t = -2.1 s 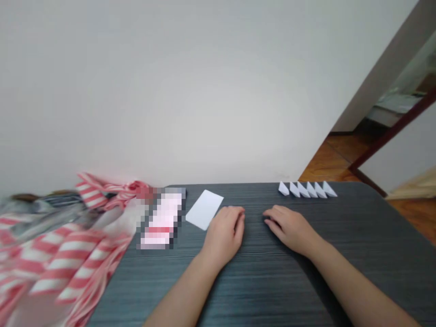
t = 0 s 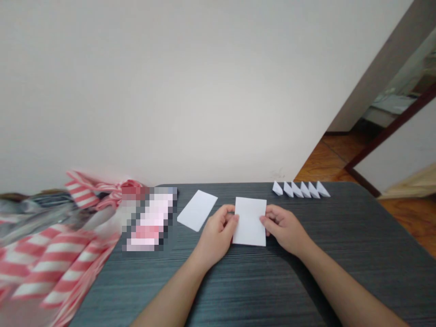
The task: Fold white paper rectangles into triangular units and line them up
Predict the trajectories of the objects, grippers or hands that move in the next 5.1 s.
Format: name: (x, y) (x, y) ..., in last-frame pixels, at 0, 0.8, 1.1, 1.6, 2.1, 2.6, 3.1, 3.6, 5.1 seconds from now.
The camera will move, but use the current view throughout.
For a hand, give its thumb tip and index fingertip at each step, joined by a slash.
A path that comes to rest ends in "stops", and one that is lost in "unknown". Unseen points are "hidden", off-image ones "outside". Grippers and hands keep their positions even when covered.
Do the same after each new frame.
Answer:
white paper rectangle: (250, 222) (249, 229) (249, 226) (254, 222) (254, 221) (254, 221) (253, 222) (253, 222) (258, 235)
left hand: (240, 215)/(242, 215) (233, 214)/(242, 216) (242, 220)/(243, 216) (242, 219)/(244, 225) (241, 219)/(242, 229) (242, 220)/(242, 230) (242, 221)/(242, 231) (242, 221)/(243, 232) (246, 228)/(241, 241)
right hand: (260, 219)/(256, 219) (263, 220)/(253, 220) (264, 216)/(253, 210) (261, 218)/(255, 212) (259, 219)/(255, 211) (260, 219)/(255, 211) (259, 219)/(255, 211) (259, 219)/(255, 210) (251, 221)/(250, 229)

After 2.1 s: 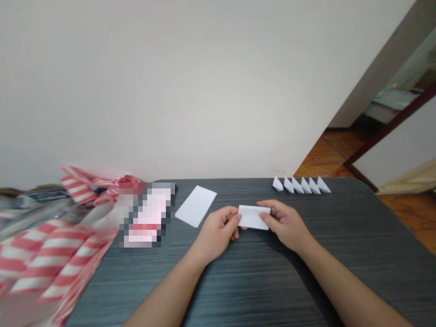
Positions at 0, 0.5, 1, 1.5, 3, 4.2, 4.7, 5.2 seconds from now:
white paper rectangle: (254, 217) (254, 217) (254, 218) (254, 218) (258, 230) (258, 228) stops
left hand: (242, 216)/(243, 226) (243, 216)/(243, 226) (243, 218)/(243, 227) (243, 217)/(244, 228) (247, 225)/(241, 237) (247, 224)/(248, 237) (247, 223)/(249, 234) (246, 222)/(247, 233)
right hand: (261, 215)/(256, 207) (261, 215)/(256, 207) (261, 215)/(256, 207) (261, 215)/(256, 206) (252, 217)/(252, 225) (255, 216)/(254, 225) (257, 214)/(257, 224) (259, 211)/(260, 222)

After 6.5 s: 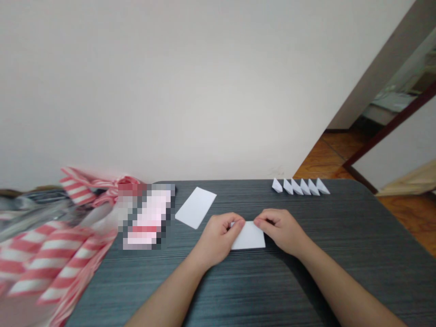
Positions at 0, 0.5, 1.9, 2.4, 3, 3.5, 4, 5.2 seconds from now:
white paper rectangle: (248, 235) (248, 234) (251, 232) (253, 229) (254, 226) stops
left hand: (245, 223)/(246, 233) (244, 222)/(244, 233) (242, 219)/(241, 232) (241, 217)/(241, 229) (244, 219)/(244, 229) (244, 217)/(244, 225) (245, 219)/(246, 220) (246, 222)/(246, 215)
right hand: (255, 222)/(256, 231) (260, 217)/(264, 229) (260, 218)/(261, 227) (262, 216)/(263, 224) (262, 214)/(259, 219) (257, 221)/(254, 220) (257, 221)/(256, 222) (255, 223)/(249, 222)

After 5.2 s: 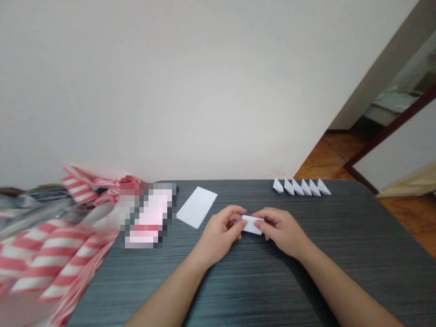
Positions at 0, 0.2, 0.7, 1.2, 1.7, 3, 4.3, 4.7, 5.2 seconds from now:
white paper rectangle: (252, 224) (255, 221) (254, 221) (254, 221) (256, 219) (257, 228) stops
left hand: (247, 221)/(247, 215) (247, 221)/(248, 227) (248, 222)/(248, 229) (249, 222)/(248, 229) (247, 218)/(249, 232) (249, 228)/(250, 239) stops

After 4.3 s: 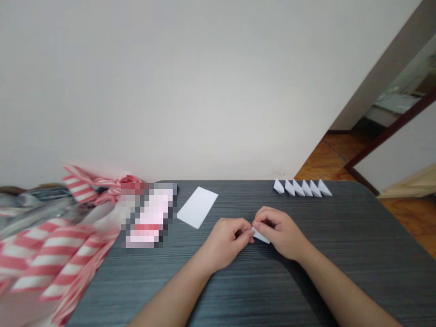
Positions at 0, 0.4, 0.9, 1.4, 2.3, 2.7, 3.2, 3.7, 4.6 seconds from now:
white paper rectangle: (260, 234) (260, 235) (260, 231) (259, 229) (258, 225) (258, 227) (252, 235) stops
left hand: (252, 231)/(253, 244) (252, 232)/(253, 244) (251, 230)/(252, 242) (251, 229)/(251, 240) (250, 225)/(249, 235) (250, 223)/(251, 231) (248, 226)/(247, 238) stops
right hand: (256, 224)/(256, 231) (256, 223)/(255, 231) (256, 222)/(254, 227) (258, 221)/(255, 228) (262, 217)/(267, 229) (261, 219)/(266, 231) (255, 225)/(255, 235) stops

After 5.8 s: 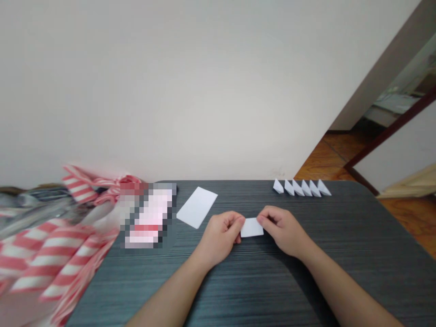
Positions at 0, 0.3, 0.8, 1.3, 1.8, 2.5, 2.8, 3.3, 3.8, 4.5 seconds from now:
right hand: (259, 218)/(262, 229) (260, 217)/(261, 226) (258, 220)/(260, 230) (254, 223)/(253, 230) (256, 220)/(255, 227) (260, 217)/(263, 227) (260, 216)/(260, 223) (258, 219)/(260, 228) (253, 235)/(253, 226) (255, 225)/(253, 230)

